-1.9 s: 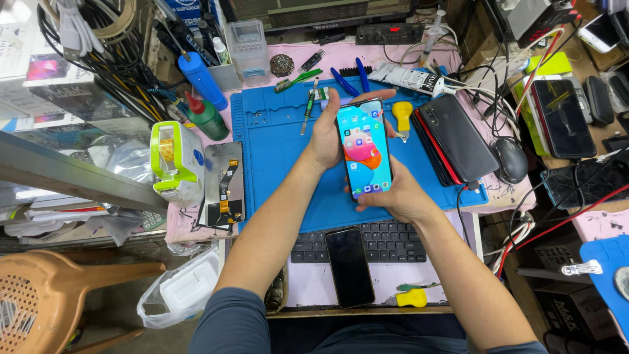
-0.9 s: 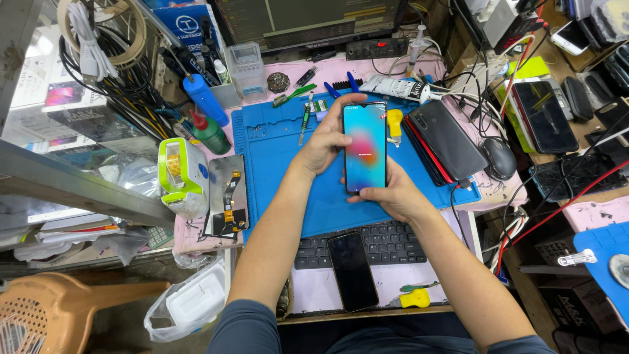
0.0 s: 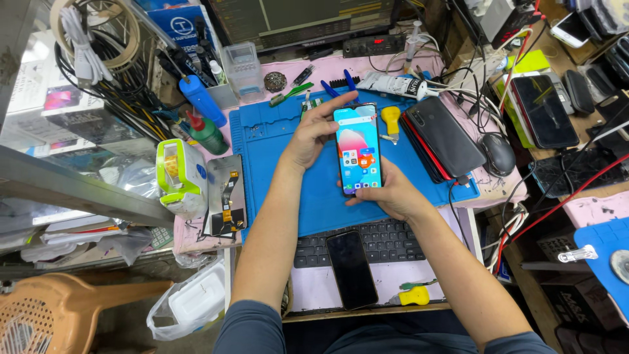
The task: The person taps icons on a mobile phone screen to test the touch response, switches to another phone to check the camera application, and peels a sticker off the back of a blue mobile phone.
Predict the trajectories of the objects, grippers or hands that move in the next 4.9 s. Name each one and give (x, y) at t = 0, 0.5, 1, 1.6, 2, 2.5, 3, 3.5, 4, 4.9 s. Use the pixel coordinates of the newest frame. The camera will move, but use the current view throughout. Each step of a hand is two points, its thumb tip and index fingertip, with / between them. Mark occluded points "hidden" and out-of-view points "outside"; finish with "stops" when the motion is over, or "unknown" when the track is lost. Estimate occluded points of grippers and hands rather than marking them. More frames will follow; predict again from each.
left hand: (336, 128)/(353, 95) (336, 127)/(353, 98) (335, 128)/(352, 98) (338, 130)/(353, 98) (338, 130)/(353, 98) (331, 121)/(350, 99) (339, 119)/(349, 107) (325, 143)/(352, 91) (332, 132)/(351, 93) (316, 110)/(351, 94)
right hand: (355, 191)/(350, 156) (357, 183)/(350, 160) (358, 182)/(350, 160) (359, 181)/(350, 160) (358, 181)/(350, 160) (369, 178)/(350, 158) (356, 185)/(348, 164) (363, 185)/(351, 160) stops

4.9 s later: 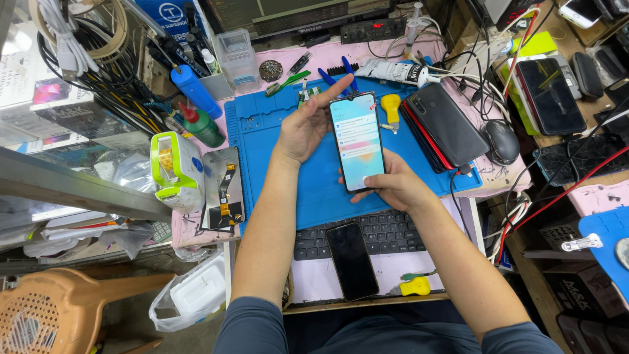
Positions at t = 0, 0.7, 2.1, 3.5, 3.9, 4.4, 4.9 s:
blue smartphone: (358, 144) (357, 143) (356, 143) (324, 82) (327, 99) (330, 101) (321, 85)
left hand: (313, 98)/(349, 80) (309, 96)/(348, 80) (309, 92)/(348, 83) (301, 45)/(312, 44) (311, 58)/(321, 61) (312, 59)/(321, 60) (314, 54)/(297, 29)
right hand: (364, 180)/(351, 152) (363, 181)/(350, 151) (363, 174)/(349, 145) (332, 62)/(332, 53) (340, 57)/(337, 51) (344, 53)/(330, 60) (328, 74)/(311, 64)

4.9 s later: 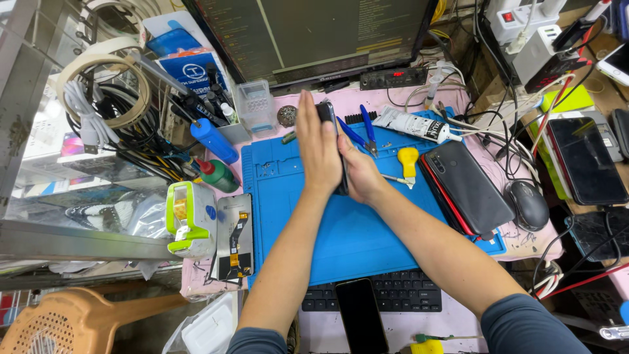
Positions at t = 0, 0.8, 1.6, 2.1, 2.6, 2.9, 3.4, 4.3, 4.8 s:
blue smartphone: (334, 148) (323, 161) (323, 138) (335, 131) (314, 114) (319, 116) (318, 118) (320, 123) (323, 127)
left hand: (327, 122)/(310, 95) (305, 125)/(298, 90) (314, 132)/(308, 101) (338, 127)/(326, 98) (290, 113)/(290, 82) (295, 116)/(294, 84) (279, 119)/(292, 90) (290, 115)/(298, 91) (293, 115)/(301, 95)
right hand: (343, 136)/(325, 122) (324, 151)/(313, 128) (335, 155)/(327, 113) (343, 155)/(342, 108) (352, 126)/(326, 108) (333, 161)/(325, 115) (327, 166)/(324, 118) (331, 159)/(322, 123) (334, 166)/(331, 113)

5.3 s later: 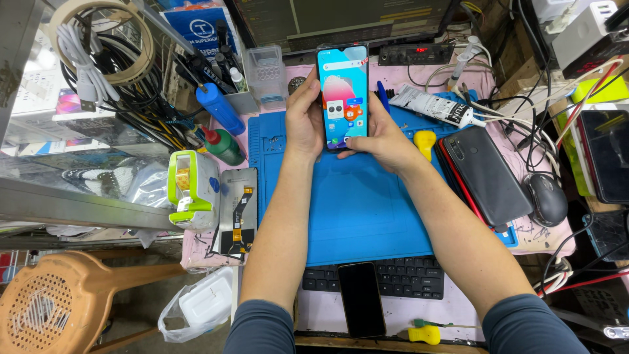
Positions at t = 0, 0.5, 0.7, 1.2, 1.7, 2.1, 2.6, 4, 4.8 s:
left hand: (314, 82)/(324, 60) (315, 82)/(326, 60) (316, 80)/(335, 77) (315, 82)/(335, 73) stops
right hand: (346, 140)/(351, 86) (356, 139)/(353, 83) (355, 134)/(354, 82) (350, 139)/(351, 82) (352, 137)/(349, 82) (353, 138)/(346, 85) (354, 137)/(348, 87) (353, 137)/(350, 89) (359, 141)/(351, 90)

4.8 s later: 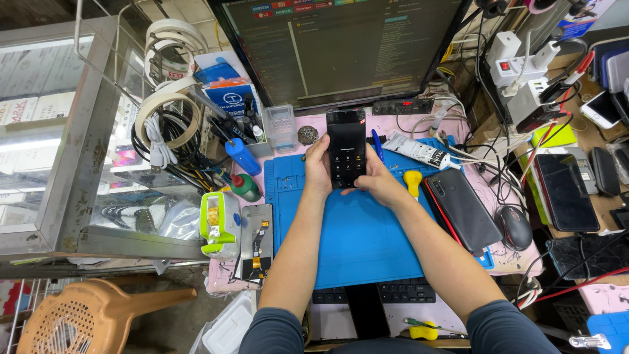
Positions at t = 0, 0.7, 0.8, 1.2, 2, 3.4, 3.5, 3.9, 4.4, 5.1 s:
right hand: (357, 183)/(349, 142) (361, 184)/(348, 140) (363, 180)/(348, 138) (364, 154)/(348, 138) (376, 144)/(349, 145) (366, 164)/(349, 144) (365, 164)/(348, 144) (364, 165)/(349, 143) (371, 164)/(349, 143) (370, 159)/(350, 142)

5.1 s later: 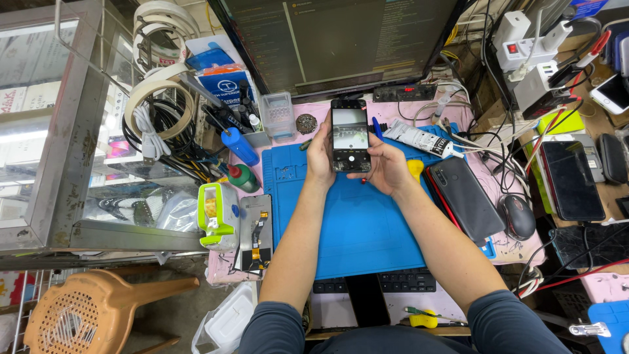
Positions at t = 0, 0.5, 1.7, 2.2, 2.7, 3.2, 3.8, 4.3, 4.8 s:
blue smartphone: (350, 136) (350, 136) (350, 136) (350, 136) (350, 136) (350, 136) (351, 137) (347, 146) (345, 148)
left hand: (323, 124)/(337, 108) (323, 124)/(337, 108) (324, 125)/(338, 109) (323, 125)/(337, 109) (324, 125)/(338, 108) (324, 124)/(338, 108) (337, 127)/(340, 105) (331, 125)/(333, 107) (331, 131)/(338, 112)
right hand: (372, 148)/(351, 131) (365, 157)/(350, 133) (367, 159)/(350, 133) (367, 159)/(349, 132) (369, 159)/(351, 131) (368, 159)/(349, 131) (365, 150)/(351, 131) (357, 155)/(343, 140) (359, 150)/(346, 134)

